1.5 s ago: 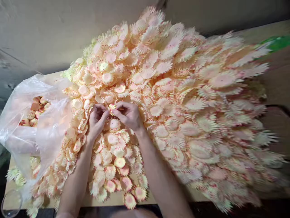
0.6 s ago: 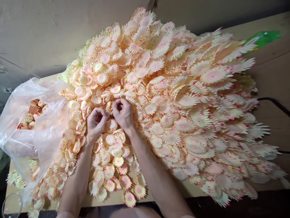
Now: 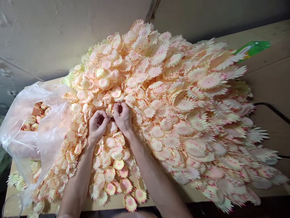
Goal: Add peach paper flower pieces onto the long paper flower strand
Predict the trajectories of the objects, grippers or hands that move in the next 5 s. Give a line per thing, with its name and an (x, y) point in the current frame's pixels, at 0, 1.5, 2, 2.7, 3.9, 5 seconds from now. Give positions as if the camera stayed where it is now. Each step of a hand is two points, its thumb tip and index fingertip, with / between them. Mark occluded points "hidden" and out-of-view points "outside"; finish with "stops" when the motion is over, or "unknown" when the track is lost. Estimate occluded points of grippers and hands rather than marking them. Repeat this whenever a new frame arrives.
left hand: (110, 116)/(105, 119) (110, 115)/(106, 116) (108, 115)/(106, 116) (109, 115)/(107, 117) (102, 117)/(99, 121) (108, 115)/(101, 116)
right hand: (115, 104)/(116, 109) (108, 112)/(109, 114) (109, 113)/(110, 115) (110, 113)/(111, 115) (108, 114)/(111, 112) (107, 115)/(107, 114)

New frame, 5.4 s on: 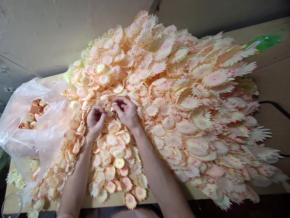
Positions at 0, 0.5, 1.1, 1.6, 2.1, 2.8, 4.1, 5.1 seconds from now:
left hand: (109, 112)/(103, 114) (112, 114)/(105, 116) (110, 115)/(105, 117) (108, 114)/(105, 117) (109, 117)/(106, 119) (107, 116)/(108, 117) (111, 115)/(108, 115) (105, 111)/(102, 114)
right hand: (113, 105)/(113, 103) (113, 105)/(113, 105) (112, 104)/(112, 103) (109, 106)/(111, 106) (114, 103)/(116, 105) (113, 104)/(114, 107) (112, 111)/(109, 107) (113, 106)/(115, 103)

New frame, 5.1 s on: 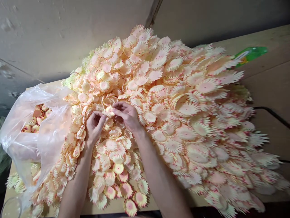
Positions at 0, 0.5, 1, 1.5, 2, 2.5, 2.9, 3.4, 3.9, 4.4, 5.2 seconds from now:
left hand: (105, 115)/(102, 118) (106, 116)/(104, 119) (104, 118)/(106, 126) (110, 119)/(108, 118) (107, 117)/(107, 119) (106, 118)/(105, 123) (104, 118)/(101, 119) (110, 119)/(107, 118) (109, 124)/(102, 125) (110, 124)/(103, 125) (109, 117)/(104, 119)
right hand: (113, 110)/(114, 107) (112, 108)/(115, 106) (112, 112)/(115, 108) (111, 116)/(110, 115) (110, 116)/(111, 109) (117, 106)/(121, 105) (115, 109)/(119, 108) (115, 109)/(117, 107) (112, 109)/(116, 109) (118, 105)/(123, 107) (112, 109)/(113, 109)

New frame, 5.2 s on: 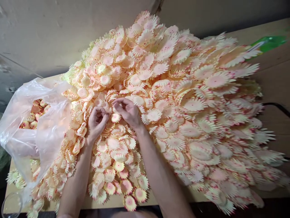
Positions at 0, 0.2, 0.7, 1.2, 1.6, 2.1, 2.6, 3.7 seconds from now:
peach paper flower piece: hidden (116, 110) (116, 109) (107, 113) (107, 110) (101, 112) (111, 108) (110, 111)
left hand: (109, 114)/(104, 115) (111, 116)/(106, 115) (109, 113)/(107, 113) (105, 111)/(103, 113) (105, 111)/(104, 115) (96, 110)/(97, 115) (106, 112)/(106, 112) (111, 117)/(105, 110)
right hand: (113, 105)/(113, 105) (107, 114)/(107, 108) (121, 98)/(112, 105) (107, 120)/(109, 114) (109, 110)/(111, 111) (108, 110)/(108, 112) (115, 108)/(114, 107) (111, 110)/(114, 105)

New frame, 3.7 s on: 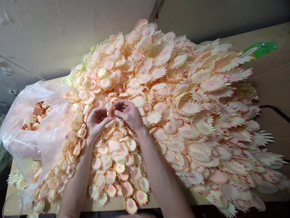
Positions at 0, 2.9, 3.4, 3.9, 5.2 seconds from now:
left hand: (112, 118)/(105, 111) (110, 115)/(107, 115) (110, 116)/(108, 115) (110, 115)/(108, 115) (112, 117)/(110, 118)

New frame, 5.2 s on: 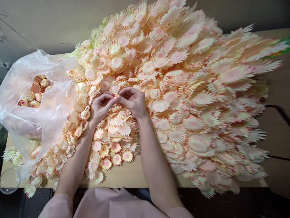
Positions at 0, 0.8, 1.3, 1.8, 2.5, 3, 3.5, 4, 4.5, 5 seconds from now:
peach paper flower piece: (116, 96) (115, 97) (114, 96) (112, 95) (110, 93) (106, 93) (113, 94) (117, 98) (118, 101) (117, 101)
left hand: (118, 100)/(114, 102) (120, 108)/(114, 102) (112, 96)/(110, 100) unknown
right hand: (115, 99)/(119, 95) (115, 102)/(117, 97) (119, 98)/(121, 95) (124, 87)/(132, 88) (122, 86)/(128, 90) (118, 86)/(125, 89) (114, 90)/(117, 89) (116, 87)/(117, 89) (121, 86)/(121, 86) (122, 85)/(121, 86)

